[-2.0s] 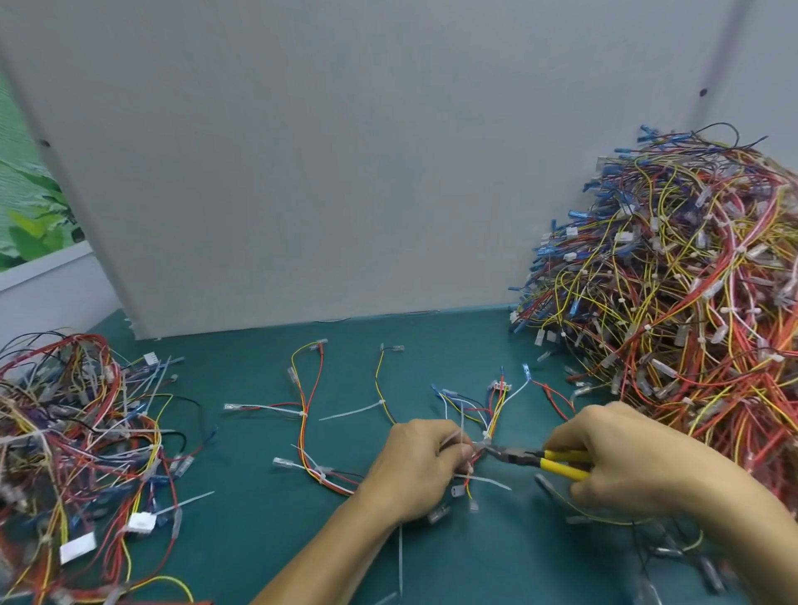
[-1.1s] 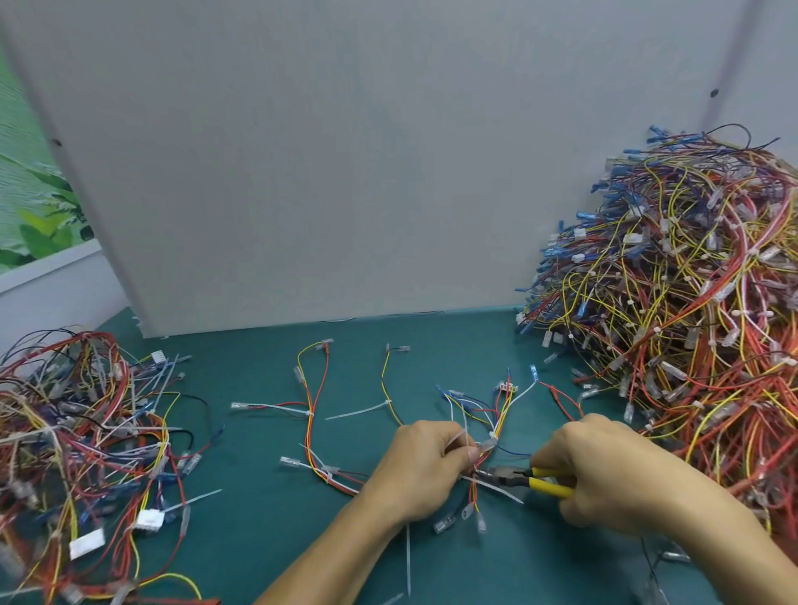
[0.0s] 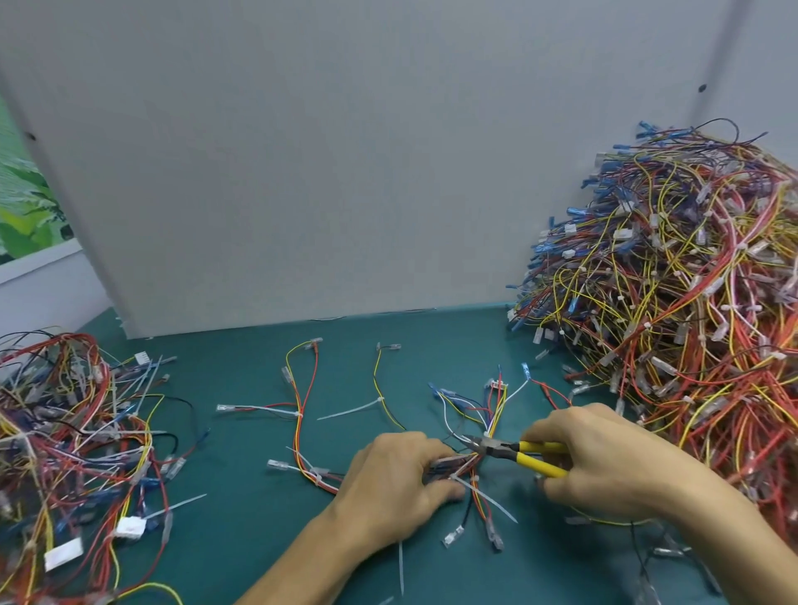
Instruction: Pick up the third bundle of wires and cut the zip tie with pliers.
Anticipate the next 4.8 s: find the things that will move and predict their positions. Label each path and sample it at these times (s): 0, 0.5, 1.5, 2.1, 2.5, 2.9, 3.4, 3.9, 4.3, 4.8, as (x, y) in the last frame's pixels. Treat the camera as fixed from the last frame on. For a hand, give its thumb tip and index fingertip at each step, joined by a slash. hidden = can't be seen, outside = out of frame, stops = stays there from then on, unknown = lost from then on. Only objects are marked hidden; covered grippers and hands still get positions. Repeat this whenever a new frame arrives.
yellow-handled cutting pliers: (516, 453) (505, 475) (498, 474) (460, 485) (464, 482) (465, 481) (471, 479) (470, 476) (417, 482) (421, 462)
multicolored wire bundle with zip ties: (405, 474) (405, 482) (406, 484) (400, 484) (399, 484) (405, 488) (410, 489) (414, 494) (415, 492) (414, 483)
left hand: (465, 478)/(455, 450) (444, 450)/(440, 465) (445, 439)/(428, 466) (368, 496)/(393, 489) (405, 516)/(395, 493) (402, 515)/(410, 507) (403, 520)/(425, 509) (400, 515)/(414, 522) (396, 506)/(426, 509) (414, 506)/(432, 496)
right hand: (537, 475)/(543, 469) (525, 485)/(510, 460) (520, 478)/(515, 468) (474, 481)/(471, 471) (475, 487)/(479, 477) (471, 485)/(483, 479) (481, 486)/(483, 480) (484, 483)/(491, 478) (434, 505)/(429, 478) (437, 481)/(432, 466)

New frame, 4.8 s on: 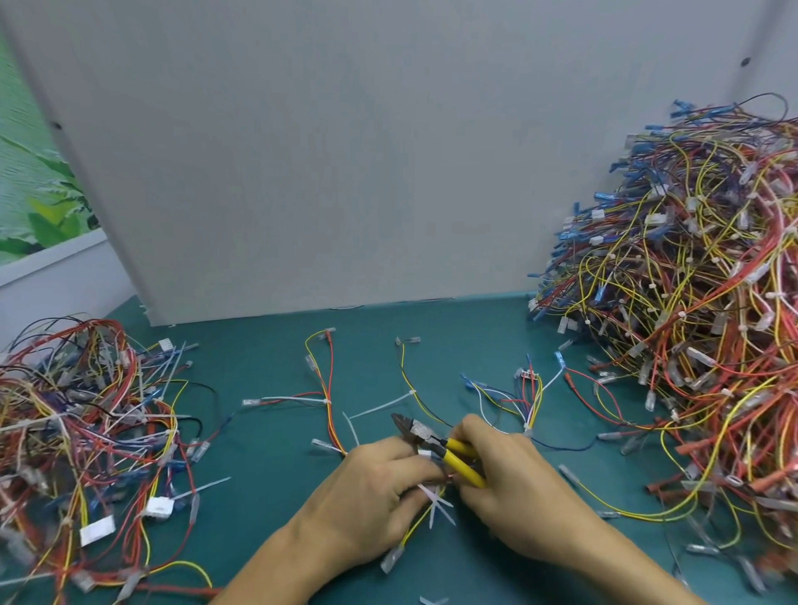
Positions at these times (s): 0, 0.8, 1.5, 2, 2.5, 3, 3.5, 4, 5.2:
yellow-handled cutting pliers: (444, 450) (501, 475) (492, 477) (489, 477) (481, 481) (463, 461) (408, 464) (403, 469) (397, 464)
multicolored wire bundle with zip ties: (436, 472) (436, 473) (436, 475) (436, 477) (436, 479) (418, 479) (409, 476) (404, 481) (399, 480)
left hand: (436, 493)/(455, 485) (434, 452)/(424, 477) (436, 452)/(421, 468) (437, 456)/(426, 474) (428, 446)/(423, 466) (438, 575)/(451, 553) (346, 454)/(351, 434) (359, 448)/(367, 447) (349, 424)/(355, 424)
right hand: (460, 469)/(454, 455) (523, 476)/(510, 460) (529, 487)/(514, 469) (533, 484)/(512, 465) (515, 472)/(500, 468) (482, 467)/(482, 460) (428, 458)/(425, 453) (430, 462)/(423, 457) (427, 464)/(422, 458)

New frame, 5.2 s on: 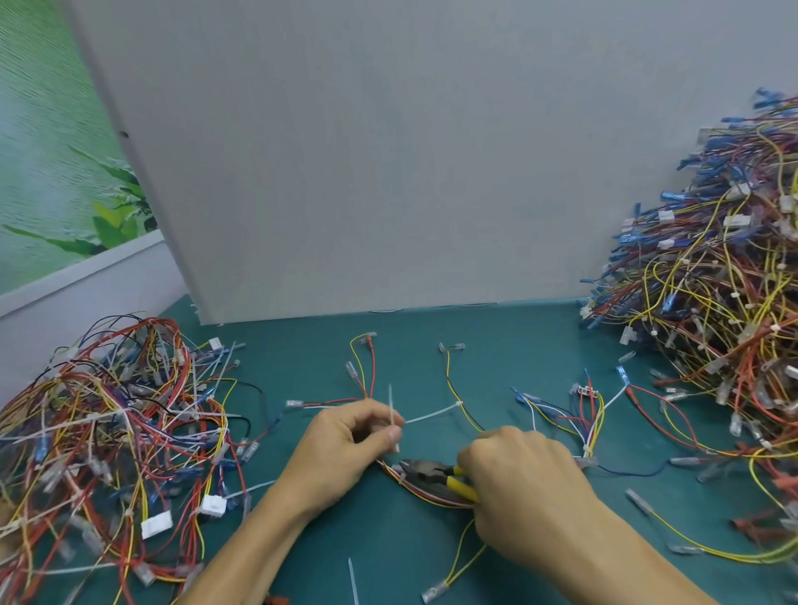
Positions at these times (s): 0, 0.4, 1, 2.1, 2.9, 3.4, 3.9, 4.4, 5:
yellow-handled cutting pliers: (449, 478) (428, 477) (464, 449) (435, 468) (422, 467) (456, 422) (472, 407) (478, 406) (495, 401)
multicolored wire bundle with zip ties: (451, 495) (452, 490) (492, 504) (481, 516) (470, 515) (496, 522) (496, 522) (494, 519) (485, 518)
left hand: (396, 432)/(403, 432) (307, 404)/(329, 408) (372, 418)/(383, 414) (391, 434)/(390, 440) (392, 433)/(391, 434) (372, 408)/(377, 404) (413, 420)/(403, 413) (464, 444)/(468, 436) (456, 423)/(450, 455)
right hand: (480, 480)/(476, 473) (451, 484)/(450, 464) (487, 463)/(492, 461) (444, 483)/(450, 461) (444, 470)/(441, 466) (476, 430)/(472, 421) (487, 425)/(480, 411) (470, 439)/(465, 425) (510, 422)/(501, 413)

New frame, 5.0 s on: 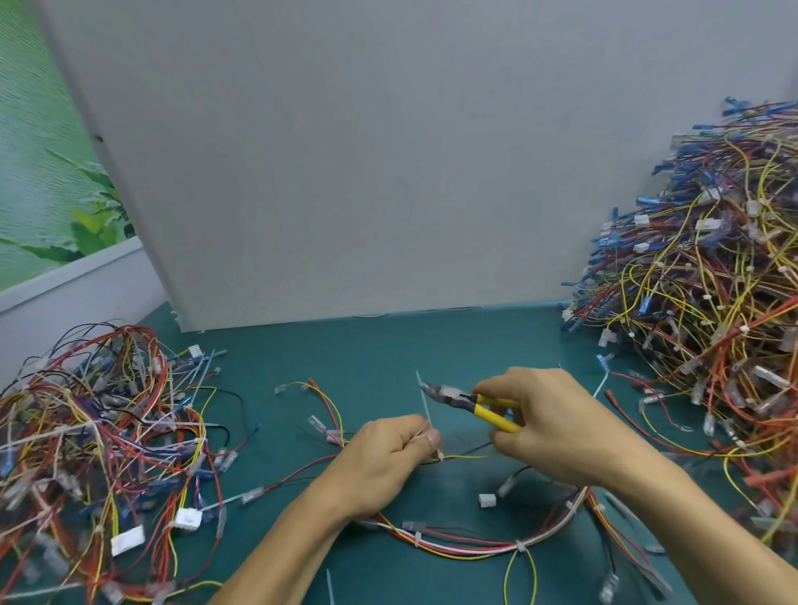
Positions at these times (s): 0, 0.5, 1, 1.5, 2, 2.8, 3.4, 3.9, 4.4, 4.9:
yellow-handled cutting pliers: (476, 405) (504, 406) (499, 452) (496, 455) (491, 457) (488, 458) (580, 397) (563, 427) (555, 432) (581, 361)
multicolored wire bundle with zip ties: (468, 524) (468, 526) (471, 526) (469, 526) (469, 526) (471, 528) (483, 529) (507, 530) (475, 524) (457, 407)
left hand: (438, 429)/(432, 461) (440, 437)/(427, 458) (436, 425)/(422, 450) (437, 424)/(414, 449) (437, 426)/(417, 453) (435, 422)/(414, 446) (445, 461)/(449, 489) (494, 592)/(454, 576) (371, 479)/(340, 474) (355, 372)/(356, 377)
right hand: (491, 426)/(482, 418) (528, 420)/(513, 413) (539, 450)/(538, 451) (541, 445)/(533, 443) (531, 452)/(537, 454) (528, 453)/(534, 452) (580, 405)/(596, 410) (572, 446)/(580, 422) (572, 438)/(571, 433) (541, 361)/(555, 349)

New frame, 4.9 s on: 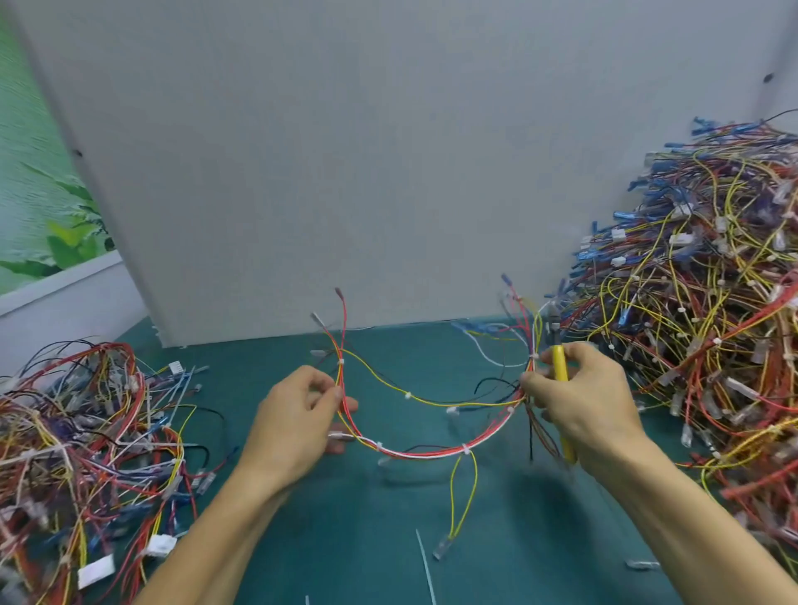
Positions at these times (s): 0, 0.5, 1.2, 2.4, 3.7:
yellow-handled cutting pliers: (561, 374) (538, 355) (558, 347) (567, 347) (470, 394)
multicolored wire bundle with zip ties: (436, 424) (433, 420) (440, 409) (474, 400) (409, 389)
left hand: (337, 388)/(338, 394) (362, 398)/(370, 371) (366, 387)/(374, 362) (383, 392)/(378, 364) (439, 417)/(457, 391)
right hand: (522, 375)/(536, 362) (495, 379)/(505, 354) (510, 359)/(523, 342) (517, 349)/(530, 340) (440, 387)/(470, 421)

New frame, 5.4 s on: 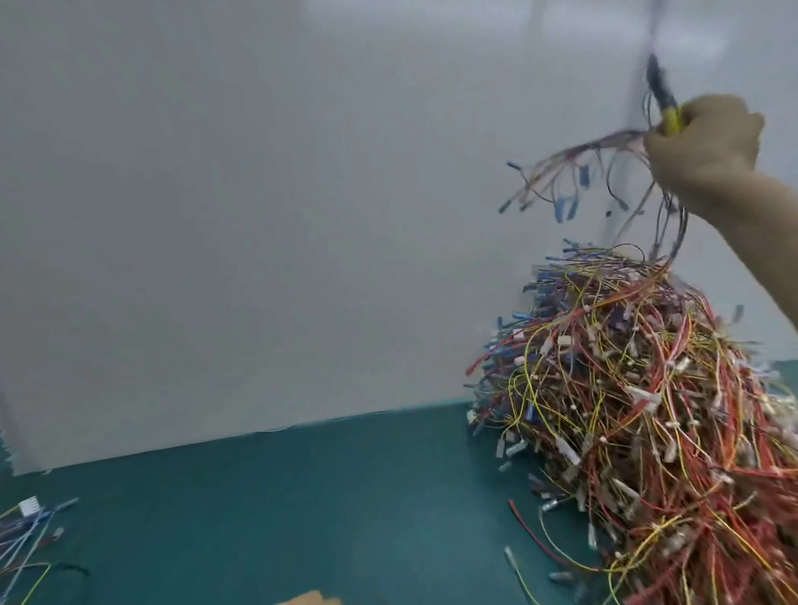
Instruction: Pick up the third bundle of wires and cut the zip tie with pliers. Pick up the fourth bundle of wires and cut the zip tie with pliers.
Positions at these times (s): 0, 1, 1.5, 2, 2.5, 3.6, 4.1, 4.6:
yellow-handled cutting pliers: hidden hidden (379, 591) outside outside (368, 577) (221, 515) (307, 439)
multicolored wire bundle with zip ties: hidden hidden hidden hidden outside (120, 521) (128, 528) (181, 522)

